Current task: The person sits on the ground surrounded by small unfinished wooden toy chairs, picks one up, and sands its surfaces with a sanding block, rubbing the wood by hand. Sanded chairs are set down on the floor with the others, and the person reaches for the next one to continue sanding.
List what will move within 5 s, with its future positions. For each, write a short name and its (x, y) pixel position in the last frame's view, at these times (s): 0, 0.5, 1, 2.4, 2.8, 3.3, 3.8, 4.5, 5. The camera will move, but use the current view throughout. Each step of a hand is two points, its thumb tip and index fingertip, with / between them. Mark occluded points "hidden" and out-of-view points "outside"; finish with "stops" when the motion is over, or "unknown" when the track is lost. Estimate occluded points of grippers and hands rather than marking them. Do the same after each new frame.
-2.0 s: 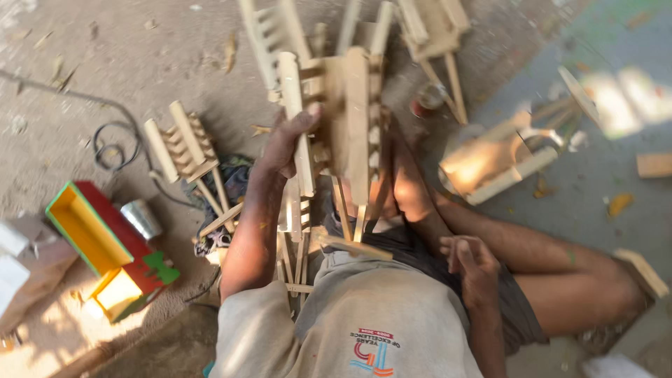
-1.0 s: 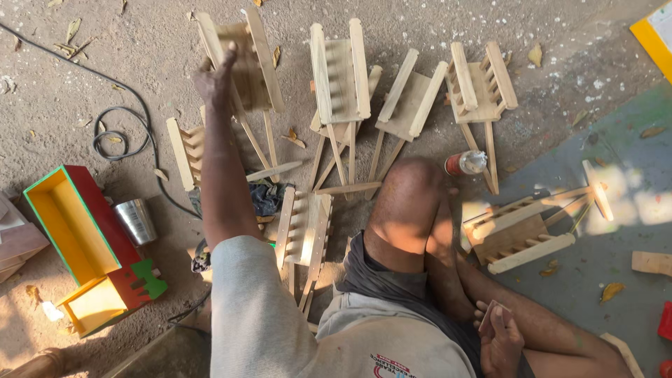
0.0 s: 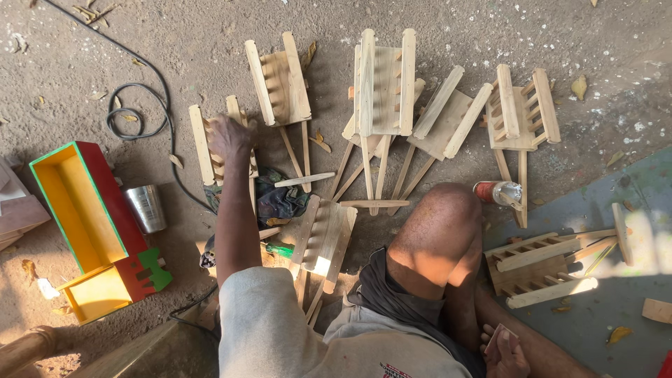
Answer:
unfinished wooden toy cart with slatted sides: (218, 145) (238, 133) (426, 258) (432, 306) (438, 310) (437, 310) (449, 313) (442, 313) (449, 316)
reddish-brown sandpaper block: (501, 340) (500, 334) (512, 288) (458, 308) (453, 313) (448, 324) (439, 335) (453, 291) (436, 327)
left hand: (254, 124)/(225, 123) (257, 138)/(242, 149) (390, 302)/(415, 280) (397, 276)/(420, 259) (402, 277)/(426, 262) (396, 268)/(419, 262) (416, 284)/(425, 260) (416, 274)/(419, 262) (426, 285)/(415, 259)
right hand: (505, 326)/(498, 321) (506, 325)/(498, 317) (510, 300)/(495, 287) (456, 300)/(454, 299) (452, 304)/(448, 302) (446, 318)/(440, 312) (440, 323)/(435, 323) (454, 285)/(448, 289) (439, 315)/(432, 328)

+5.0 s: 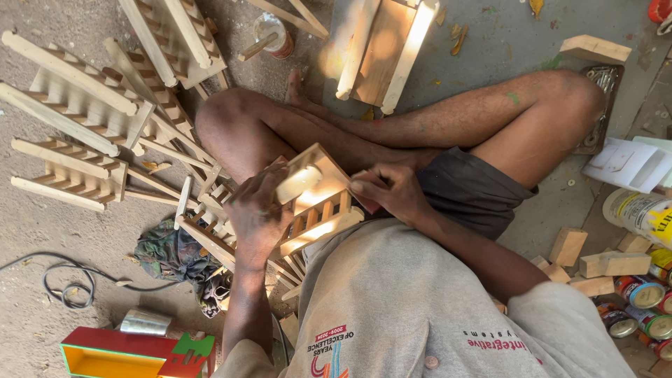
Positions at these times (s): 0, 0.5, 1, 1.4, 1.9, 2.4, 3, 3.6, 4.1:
reddish-brown sandpaper block: (365, 191) (380, 184) (353, 178) (360, 192) (357, 189) (359, 192) (355, 185) (321, 151) (338, 163)
right hand: (355, 183)/(368, 193) (375, 181)/(370, 177) (348, 181)/(342, 162) (358, 199)/(350, 175) (357, 198)/(346, 172) (362, 203)/(349, 177) (361, 199)/(350, 171) (340, 174)/(324, 150) (348, 185)/(336, 156)

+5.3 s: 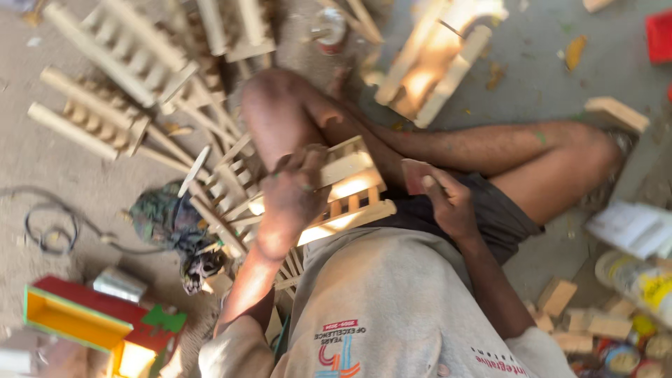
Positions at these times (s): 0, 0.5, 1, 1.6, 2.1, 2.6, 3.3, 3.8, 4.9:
unfinished wooden toy cart with slatted sides: (336, 191) (197, 160) (69, 197) (116, 176) (114, 184) (94, 192) stops
reddish-brown sandpaper block: (417, 176) (460, 152) (467, 146) (454, 141) hidden hidden hidden hidden hidden
left hand: (318, 183)/(323, 154) (167, 193)/(138, 181) (42, 201)/(45, 221) (93, 175)/(89, 190) (94, 183)/(117, 198) (120, 115)/(118, 111) (341, 49)/(314, 40) (324, 63)/(310, 60) (333, 66)/(324, 61)
right hand: (428, 180)/(422, 166) (466, 151)/(459, 148) (475, 145)/(469, 140) (349, 89)/(345, 83) (342, 86)/(339, 80) (331, 79)/(326, 73) (323, 83)/(317, 76) (320, 98)/(313, 93) (317, 111)/(310, 104)

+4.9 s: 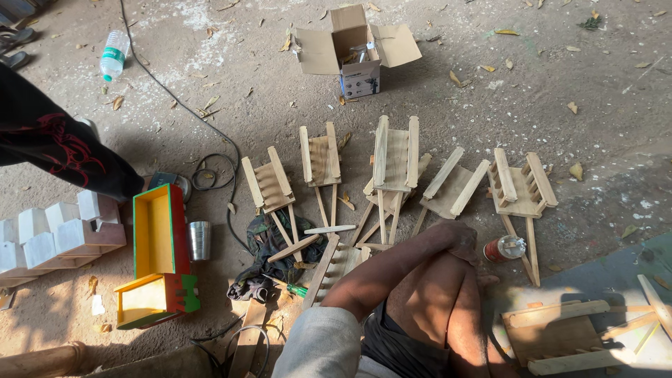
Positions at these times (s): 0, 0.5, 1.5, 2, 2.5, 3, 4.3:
unfinished wooden toy cart with darker base: (559, 336) (559, 336) (559, 336) (559, 336) (559, 336) (559, 336) (539, 304)
left hand: (475, 264)/(466, 255) (479, 262)/(464, 248) (470, 247)/(464, 243) (464, 252)/(456, 245) (463, 249)/(451, 230) (461, 314)/(468, 280) (503, 292)/(486, 279)
right hand: (439, 278)/(434, 268) (460, 284)/(454, 274) (450, 280)/(444, 269) (538, 335)/(530, 318) outside outside outside

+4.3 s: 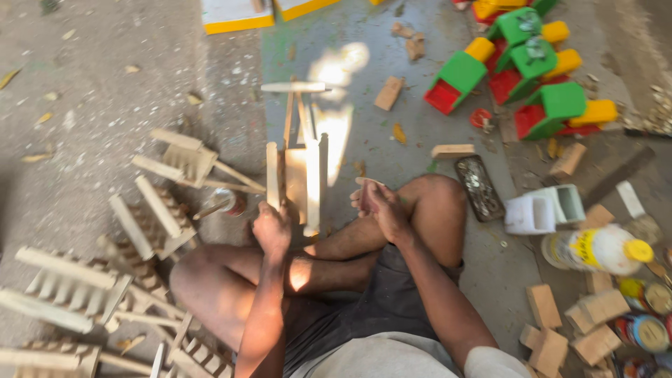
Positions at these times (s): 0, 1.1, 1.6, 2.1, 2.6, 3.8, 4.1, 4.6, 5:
unfinished wooden toy cart with darker base: (295, 184) (60, 168) (65, 177) (87, 189) (84, 191) stops
reddish-brown sandpaper block: (370, 193) (388, 189) (405, 189) (412, 191) (406, 192) (344, 196) stops
left hand: (285, 203)/(272, 210) (69, 174)/(76, 184) (83, 189)/(83, 199) (106, 196)/(101, 203) (80, 195)/(68, 206) (297, 235)/(288, 228) stops
right hand: (373, 184)/(360, 181) (388, 178)/(378, 174) (405, 179)/(395, 175) (412, 180)/(403, 177) (405, 183)/(396, 181) (343, 193)/(339, 190) (343, 195)/(340, 185) stops

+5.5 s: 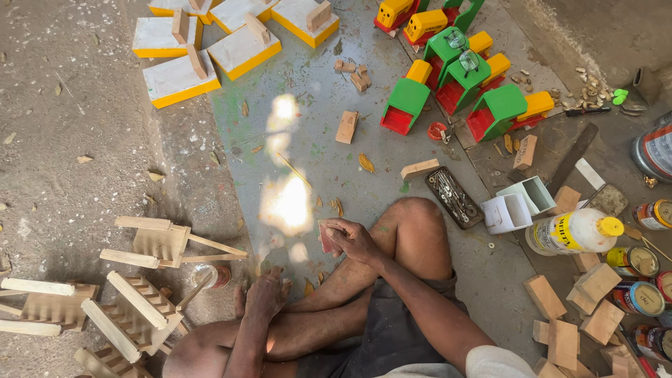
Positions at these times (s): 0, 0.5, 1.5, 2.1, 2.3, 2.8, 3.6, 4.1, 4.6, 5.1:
reddish-brown sandpaper block: (329, 237) (335, 231) (356, 208) (339, 227) (339, 227) (339, 228) (341, 227) stops
left hand: (290, 281)/(279, 271) (250, 245)/(253, 257) (268, 251)/(301, 248) (303, 286)/(290, 276) (304, 286)/(291, 276) (306, 284)/(292, 275) (310, 282)/(293, 274) (307, 277)/(294, 269) (313, 274)/(291, 261) (312, 276)/(291, 265)
right hand: (328, 232)/(321, 223) (331, 224)/(325, 221) (358, 205)/(354, 194) (339, 219)/(335, 211) (339, 220)/(335, 213) (341, 217)/(333, 214) (342, 215)/(336, 214) stops

